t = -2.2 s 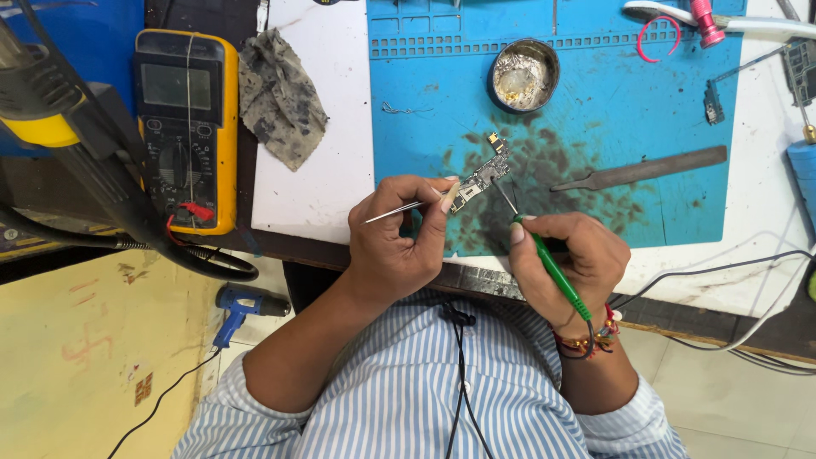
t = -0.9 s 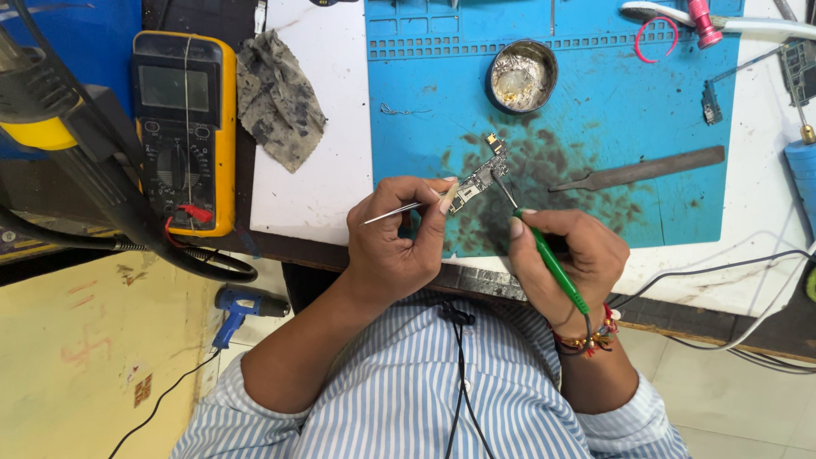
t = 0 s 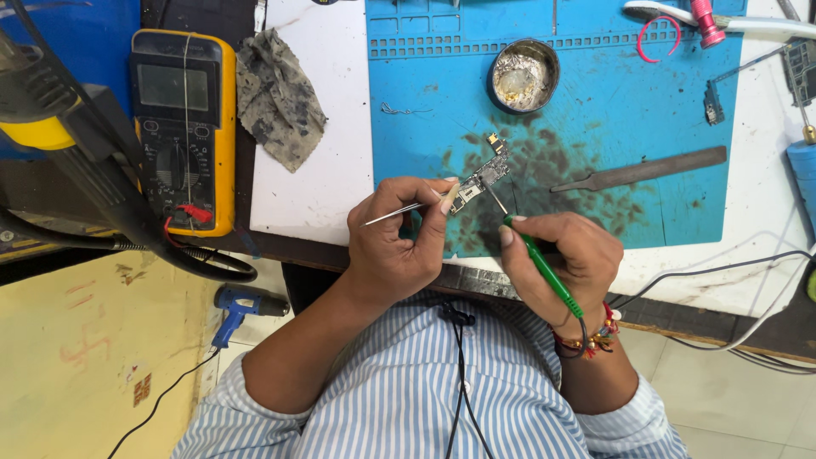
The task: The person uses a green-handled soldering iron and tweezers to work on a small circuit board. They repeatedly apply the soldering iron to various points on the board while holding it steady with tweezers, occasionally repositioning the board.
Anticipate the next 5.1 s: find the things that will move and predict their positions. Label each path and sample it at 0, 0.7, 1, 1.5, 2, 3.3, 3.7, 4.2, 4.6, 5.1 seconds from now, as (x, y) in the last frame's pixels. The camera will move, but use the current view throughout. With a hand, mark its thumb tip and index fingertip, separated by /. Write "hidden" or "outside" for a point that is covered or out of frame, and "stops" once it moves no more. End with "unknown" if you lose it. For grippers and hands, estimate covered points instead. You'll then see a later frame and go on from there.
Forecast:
green-handled soldering iron: (535, 254) (542, 255) (536, 211) (494, 200) (553, 234) (540, 258) (540, 263) (539, 257) (541, 264) (528, 220)
metal tweezers: (411, 208) (408, 209) (395, 203) (363, 197) (385, 194) (400, 203) (399, 204) (400, 204) (402, 203) (395, 201)
small circuit board: (478, 181) (477, 182) (477, 182) (463, 187) (469, 194) stops
left hand: (444, 198)/(430, 195) (444, 197)/(429, 195) (430, 196)/(410, 189) (393, 191)/(363, 185) (418, 192)/(396, 181) (432, 198)/(413, 192) (431, 198)/(414, 194) (430, 198)/(414, 193) (431, 199)/(414, 195) (425, 199)/(408, 192)
right hand: (511, 226)/(523, 221) (519, 226)/(530, 219) (520, 211)/(517, 180) (467, 199)/(479, 174) (540, 220)/(541, 186) (520, 239)/(531, 238) (519, 240)/(530, 239) (519, 239)/(530, 239) (520, 242)/(531, 240) (512, 233)/(510, 199)

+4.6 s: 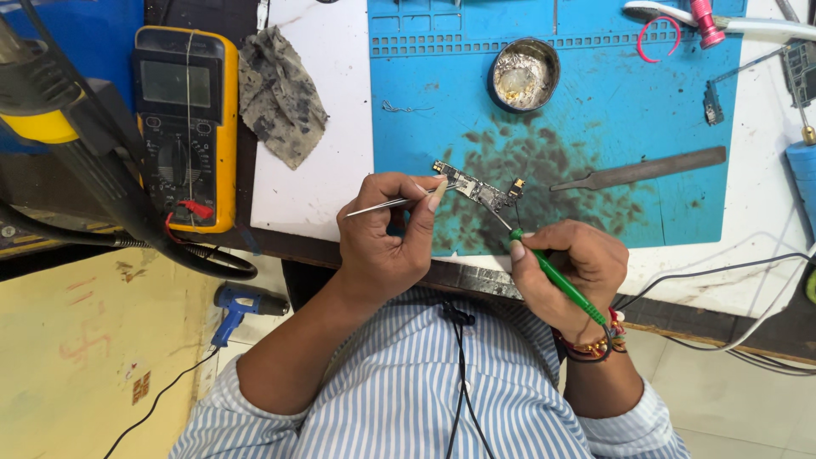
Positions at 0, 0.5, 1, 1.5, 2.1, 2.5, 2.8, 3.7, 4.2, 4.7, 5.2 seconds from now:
green-handled soldering iron: (542, 261) (530, 217) (510, 215) (538, 247) (528, 246) (526, 244) (526, 244) (638, 157) stops
metal tweezers: (403, 200) (397, 198) (390, 197) (400, 197) (402, 199) (401, 199) (402, 197) (492, 274) (614, 130) (571, 120) (604, 108)
small circuit board: (476, 189) (475, 189) (475, 165) (473, 169) (473, 169) (473, 169) (473, 169) (473, 169) (470, 167) stops
round metal flux tin: (523, 75) (523, 75) (523, 75) (523, 75) (523, 75) (523, 75) (523, 75) (523, 75) (523, 75) (523, 75) (502, 72)
left hand: (433, 196)/(415, 192) (427, 196)/(409, 189) (422, 195)/(402, 186) (430, 193)/(414, 186) (431, 193)/(415, 186) (431, 192)/(416, 187) (430, 192)/(415, 187) (506, 270)/(505, 220) (478, 237)/(475, 206) (478, 233)/(476, 207) (477, 230)/(473, 207)
right hand: (521, 240)/(532, 238) (513, 230)/(512, 196) (480, 210)/(494, 181) (514, 220)/(527, 212) (501, 220)/(516, 218) (500, 219)/(515, 217) (503, 221)/(516, 220) (494, 251)/(515, 218) (557, 120)/(569, 102) (527, 111)/(540, 98) (565, 98)/(581, 80)

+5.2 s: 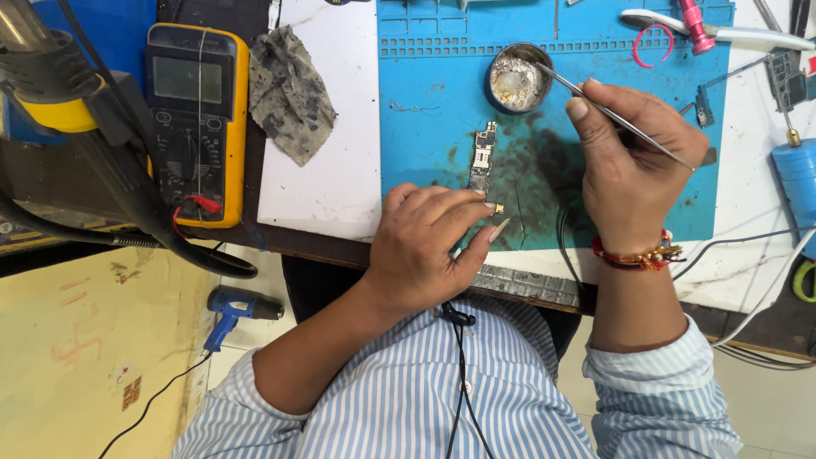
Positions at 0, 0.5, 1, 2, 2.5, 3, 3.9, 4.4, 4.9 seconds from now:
green-handled soldering iron: (650, 162) (650, 162) (650, 162) (650, 162) (650, 162) (650, 162) (686, 194) (560, 244) (553, 243)
metal tweezers: (615, 116) (642, 125) (578, 124) (627, 108) (610, 206) (527, 207) (431, 170) stops
small circuit board: (481, 168) (480, 169) (483, 169) (485, 171) (496, 160) (496, 160) (490, 176) stops
left hand: (490, 232)/(486, 210) (486, 229)/(485, 212) (489, 231)/(487, 216) (485, 229)/(484, 215) (519, 211)/(540, 187) (491, 196)/(509, 174) (468, 183)/(462, 173) stops
right hand: (577, 106)/(592, 89) (597, 118)/(611, 101) (536, 113)/(549, 98) (586, 97)/(597, 83) (561, 185)/(584, 186) (559, 230)/(566, 205) (662, 196)/(686, 184) (540, 229)/(550, 219) (532, 225)/(540, 222)

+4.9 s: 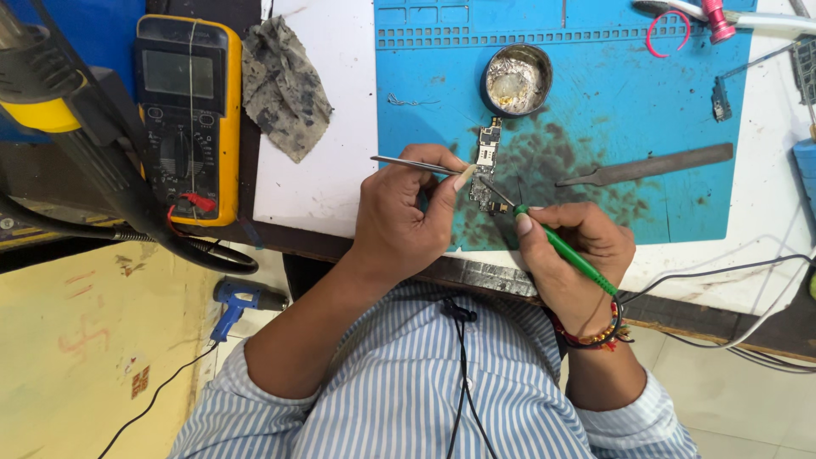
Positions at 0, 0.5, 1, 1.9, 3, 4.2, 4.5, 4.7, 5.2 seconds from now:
green-handled soldering iron: (549, 237) (549, 239) (548, 241) (546, 235) (551, 238) (526, 268) (472, 231) (471, 221) (545, 219)
metal tweezers: (425, 166) (421, 165) (421, 165) (421, 164) (429, 168) (400, 206) (368, 212) (376, 198) (385, 187)
small circuit board: (486, 166) (485, 166) (486, 166) (484, 167) (485, 167) (461, 207) (438, 214) (446, 192) (456, 188)
left hand: (459, 175)/(457, 168) (459, 172)/(456, 166) (458, 171)/(455, 163) (459, 171)/(454, 163) (461, 176)/(460, 167) (433, 214)/(431, 205) (407, 214)/(398, 207) (415, 201)/(406, 195) (426, 193)/(423, 182)
right hand: (528, 219)/(537, 215) (526, 221)/(535, 218) (524, 222)/(532, 218) (525, 222)/(534, 218) (528, 220)/(537, 218) (506, 250)/(510, 245) (437, 254)/(460, 218) (447, 231)/(458, 196) (523, 218)/(535, 193)

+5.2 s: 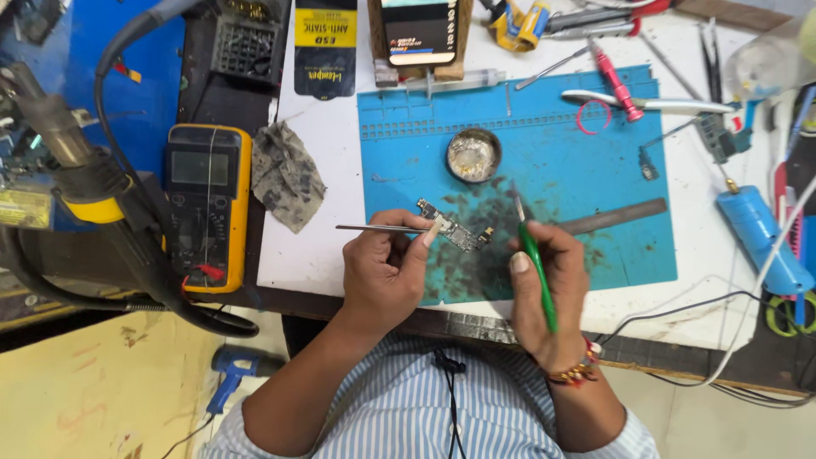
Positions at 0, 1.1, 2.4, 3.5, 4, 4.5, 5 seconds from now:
green-handled soldering iron: (534, 259) (529, 277) (710, 277) (526, 273) stops
metal tweezers: (389, 229) (411, 211) stops
small circuit board: (454, 229) (469, 210) stops
left hand: (427, 234)/(424, 225) (447, 214)/(443, 205) stops
right hand: (515, 256)/(526, 233) (503, 257)/(516, 253) (664, 253)/(664, 265) (500, 250)/(512, 249) stops

